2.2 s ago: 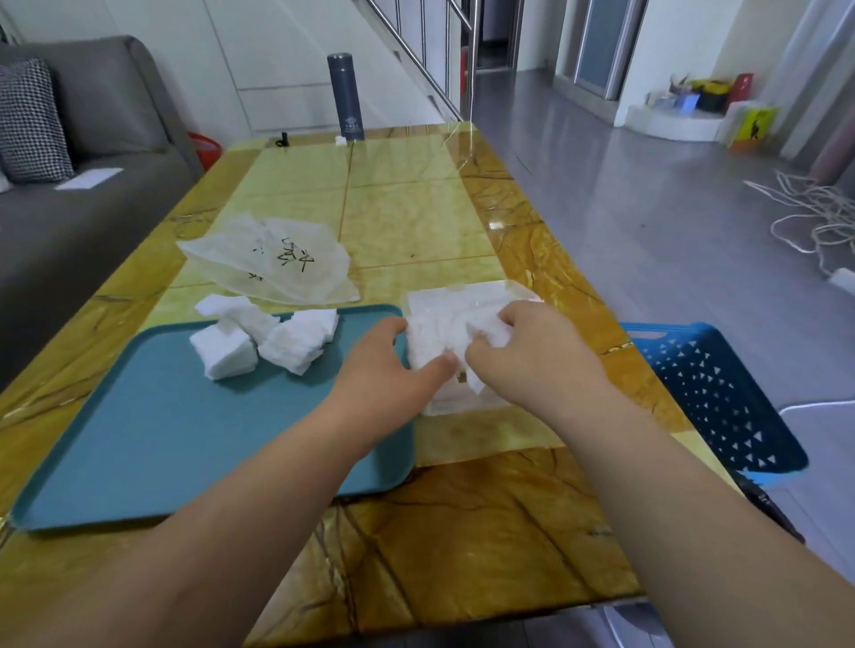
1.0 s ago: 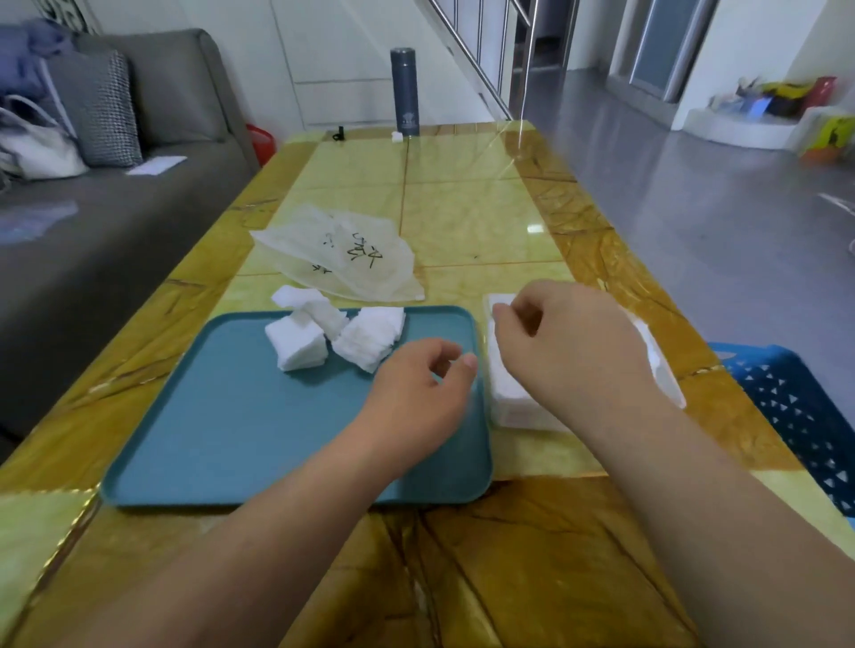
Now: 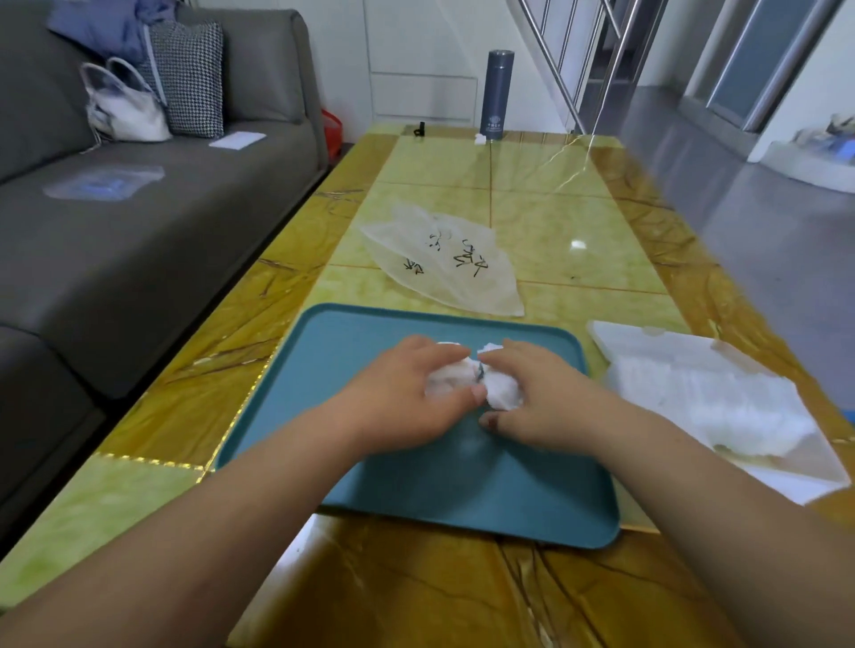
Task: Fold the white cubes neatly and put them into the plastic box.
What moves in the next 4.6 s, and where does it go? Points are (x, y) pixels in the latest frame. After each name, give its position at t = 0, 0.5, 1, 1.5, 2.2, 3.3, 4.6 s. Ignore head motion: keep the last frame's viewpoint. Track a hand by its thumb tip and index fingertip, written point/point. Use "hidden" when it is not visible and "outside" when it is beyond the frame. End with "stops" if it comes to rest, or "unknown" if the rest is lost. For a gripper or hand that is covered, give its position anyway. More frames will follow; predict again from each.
thick stack of white cotton pads: (428, 386) (441, 414) (445, 425) (449, 441) (449, 441) (449, 441) hidden
small bunch of white cotton pads: (454, 374) (458, 376) (465, 351) (470, 374) (517, 376) (500, 423) (512, 362)
loose pile of white cotton pads: (501, 387) (507, 429) (487, 440) (529, 408) (514, 418) stops
thin stack of white cotton pads: (490, 351) (517, 368) stops
left hand: (482, 386)/(466, 353) (458, 386)/(461, 354) (450, 366)/(461, 315) (448, 350)/(461, 367) (444, 351)/(460, 338) (511, 368)/(503, 389) (501, 365)/(499, 334)
right hand: (484, 425)/(480, 373) (520, 459)/(503, 368) (475, 461)/(480, 387) (523, 403)/(526, 369) (535, 370)/(534, 368) (513, 383)/(515, 377) (530, 372)/(526, 353)

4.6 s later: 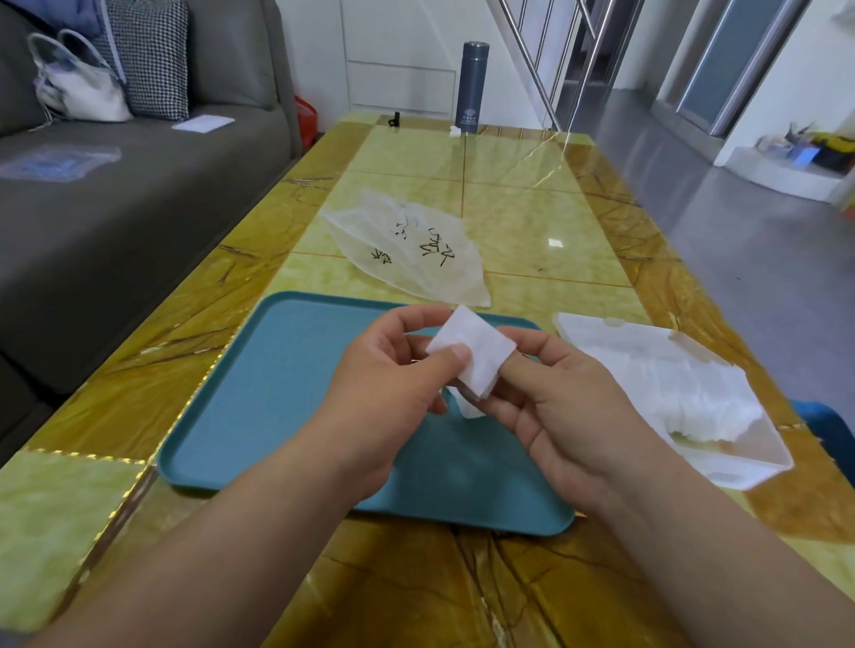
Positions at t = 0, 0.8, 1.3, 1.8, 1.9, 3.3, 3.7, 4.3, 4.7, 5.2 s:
thick stack of white cotton pads: hidden hidden hidden (396, 397) (388, 394) hidden hidden (303, 369) stops
small bunch of white cotton pads: (472, 349) (468, 348) (476, 365) (478, 373) (472, 379) (464, 368) (463, 373) (483, 435) (479, 432) (499, 392)
folded white cotton pads: (421, 366) (421, 366) (421, 366) (421, 366) (421, 366) (421, 366) (421, 366) (421, 366) (421, 366) (431, 389)
left hand: (460, 352)/(459, 320) (459, 349)/(440, 321) (464, 368)/(466, 368) (424, 384)/(411, 343) (416, 402)/(399, 348) (440, 360)/(444, 360) (444, 364)/(437, 362) (460, 435)/(453, 437) (456, 433)/(457, 435) (435, 399)/(427, 382)
right hand: (489, 359)/(486, 340) (487, 356)/(477, 333) (499, 351)/(493, 335) (488, 367)/(492, 345) (475, 371)/(483, 350) (480, 364)/(467, 347) (482, 368)/(461, 353) (519, 428)/(506, 400) (493, 443)/(485, 408) (500, 407)/(502, 399)

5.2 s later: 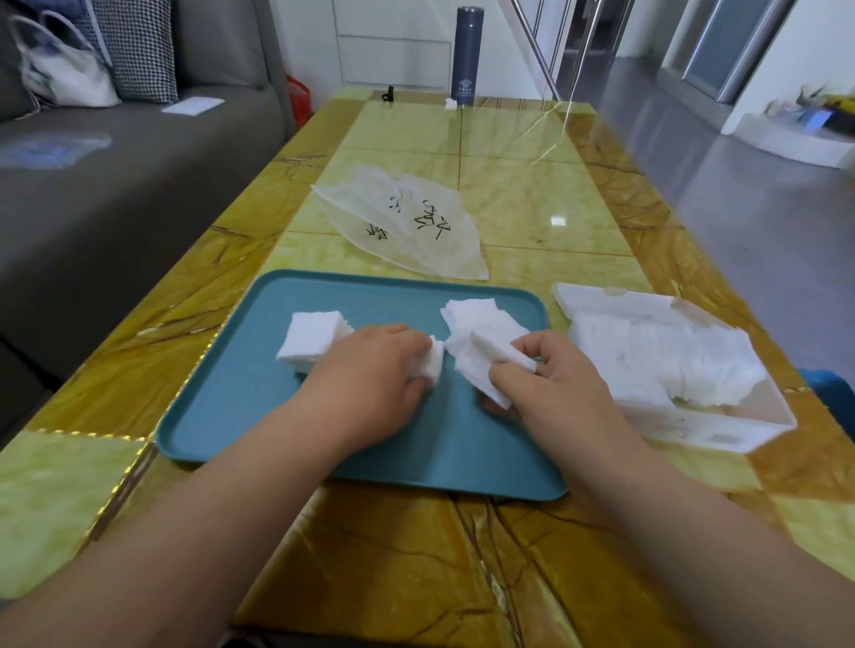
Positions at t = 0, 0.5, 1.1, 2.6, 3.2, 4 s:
small bunch of white cotton pads: (496, 361) (493, 361) (449, 363) (463, 364) (478, 361) (448, 373)
folded white cotton pads: (427, 361) (411, 382) (407, 403) (415, 375) (442, 347) (442, 376)
left hand: (432, 371)/(425, 354) (395, 346)/(404, 348) (413, 336)/(419, 308) (398, 375)/(415, 373) (428, 364)/(430, 346) (440, 370)/(427, 361)
right hand: (497, 376)/(499, 368) (497, 369)/(498, 359) (465, 371)/(459, 364) (464, 372)/(471, 371) (474, 364)/(485, 359) (459, 373)/(455, 370)

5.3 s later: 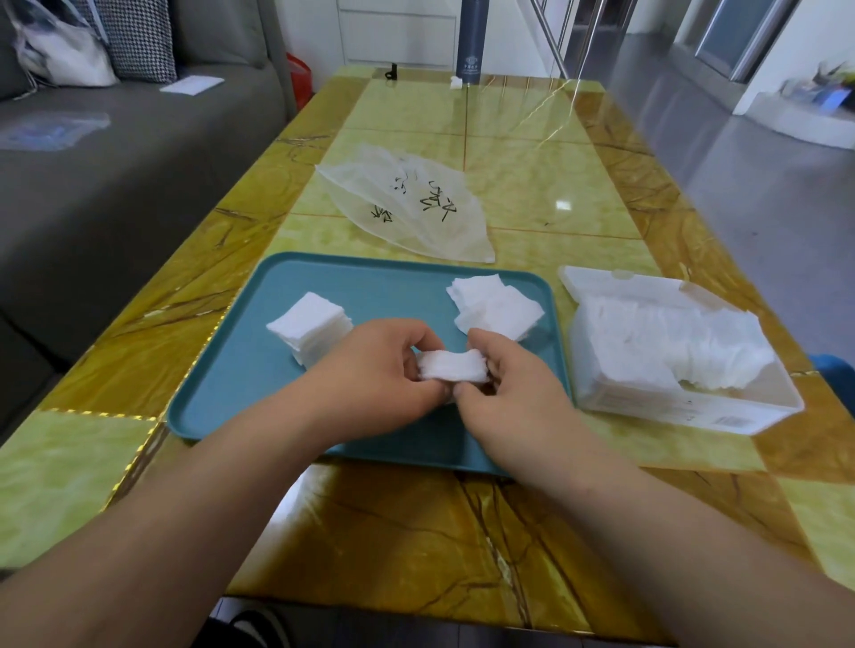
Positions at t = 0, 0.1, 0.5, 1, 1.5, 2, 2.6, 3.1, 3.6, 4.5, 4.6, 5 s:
small bunch of white cotton pads: (452, 366) (448, 369) (494, 354) (779, 328) (714, 348) hidden hidden hidden hidden hidden hidden hidden
loose pile of white cotton pads: (500, 313) (500, 313) (500, 313) (500, 313) (500, 313) (500, 313) (500, 313) (492, 344) (449, 382) (472, 350) (473, 347) (472, 342)
flat white cotton pad: hidden hidden hidden hidden hidden hidden hidden hidden (450, 418) (447, 386) stops
folded white cotton pads: (452, 370) (448, 373) (494, 360) (778, 333) (713, 351) hidden hidden hidden hidden hidden hidden hidden
left hand: (451, 382)/(440, 367) (447, 383)/(442, 370) (489, 369)/(487, 355) (671, 321)/(684, 298) (667, 359)/(652, 347) (666, 370)/(650, 356) (518, 329)/(521, 315) (490, 359)/(493, 319) (448, 387)/(425, 378) (420, 361)/(442, 315) (434, 349)/(450, 322) (440, 374)/(452, 334)
right hand: (463, 380)/(469, 320) (463, 391)/(461, 331) (509, 372)/(504, 327) (770, 329)/(768, 322) (710, 364)/(700, 339) (691, 366)/(728, 379) (622, 309)/(592, 280) (531, 325)/(520, 259) (470, 367)/(468, 373) (493, 353)/(482, 323) (495, 352)/(480, 321) (485, 340)/(477, 324)

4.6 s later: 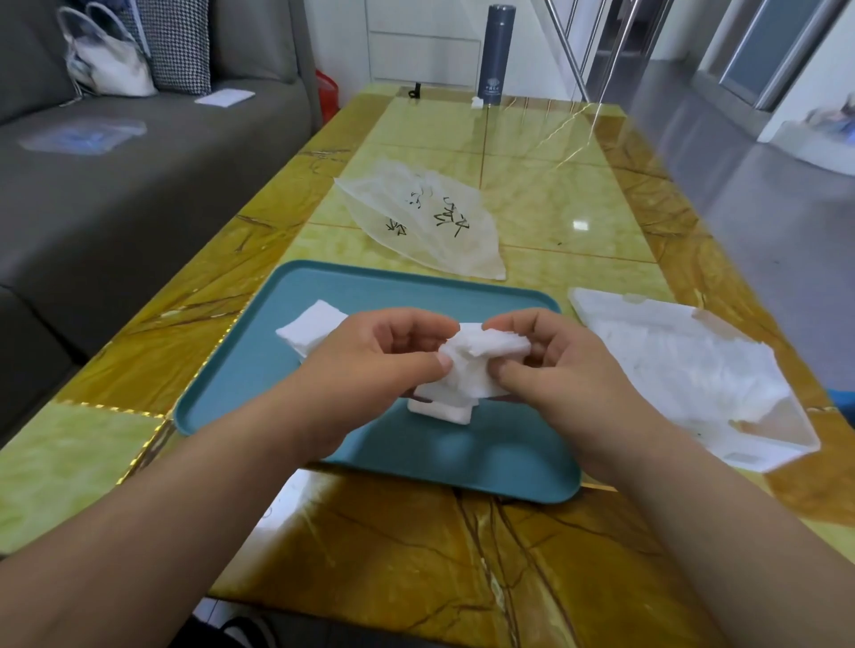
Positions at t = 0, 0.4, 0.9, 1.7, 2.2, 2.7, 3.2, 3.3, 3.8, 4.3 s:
loose pile of white cotton pads: (477, 363) (474, 358) (478, 357) (468, 343) (486, 350) (488, 343) (534, 333) (533, 334) (533, 333) (478, 330)
thin stack of white cotton pads: (469, 327) (469, 327) (469, 327) (469, 327) (469, 327) (469, 327) (469, 327) (466, 343) (465, 317) (462, 302)
left hand: (438, 363)/(455, 337) (442, 388)/(457, 349) (455, 353)/(458, 346) (453, 343)/(436, 339) (449, 350)/(469, 340) (448, 351)/(465, 333) (452, 332)/(440, 294) (459, 339)/(442, 302) (455, 334)/(446, 326) (449, 344)/(452, 335)
right hand: (499, 370)/(485, 338) (490, 357)/(482, 340) (484, 371)/(467, 335) (458, 360)/(461, 331) (495, 377)/(476, 315) (494, 354)/(479, 321) (539, 332)/(542, 317) (535, 332)/(539, 317) (530, 336)/(533, 319) (487, 345)/(474, 317)

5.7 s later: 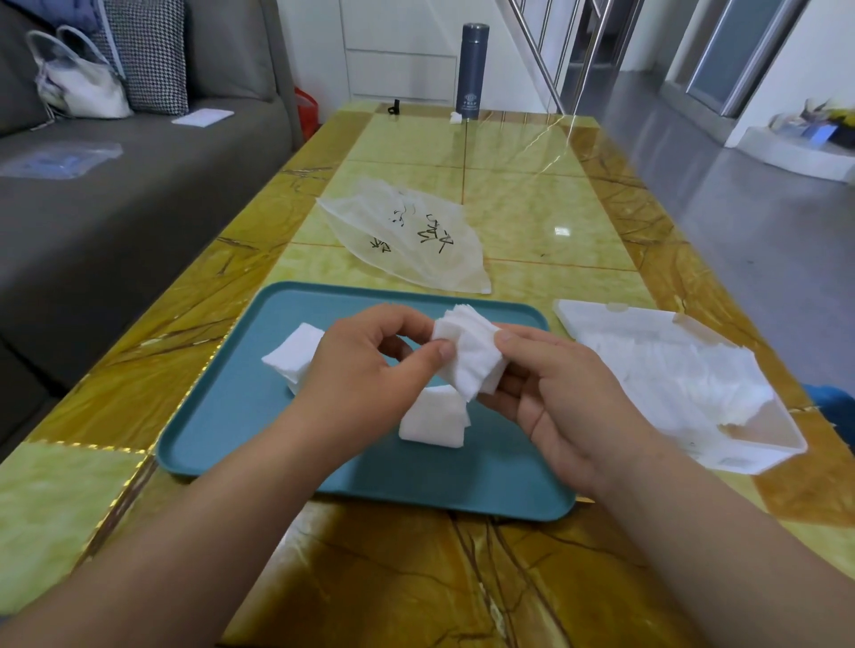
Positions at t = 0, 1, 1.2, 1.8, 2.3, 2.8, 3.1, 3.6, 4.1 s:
loose pile of white cotton pads: (470, 351) (492, 404) (486, 403) (627, 376) (775, 385) (780, 364) (738, 391) hidden hidden
thin stack of white cotton pads: (461, 325) (492, 389) (486, 388) (630, 362) (789, 380) (795, 359) (748, 387) hidden hidden
left hand: (442, 342)/(440, 343) (464, 443)/(487, 403) (485, 432)/(482, 401) (613, 393)/(619, 388) (729, 426)/(746, 425) (720, 450)/(742, 424) (714, 449)/(719, 449) (706, 422)/(702, 432) (684, 426)/(713, 436)
right hand: (497, 339)/(469, 333) (507, 441)/(496, 345) (498, 435)/(487, 345) (622, 395)/(622, 377) (749, 382)/(765, 390) (764, 367)/(782, 367) (732, 419)/(754, 417) (718, 417)/(752, 442) (710, 421)/(737, 445)

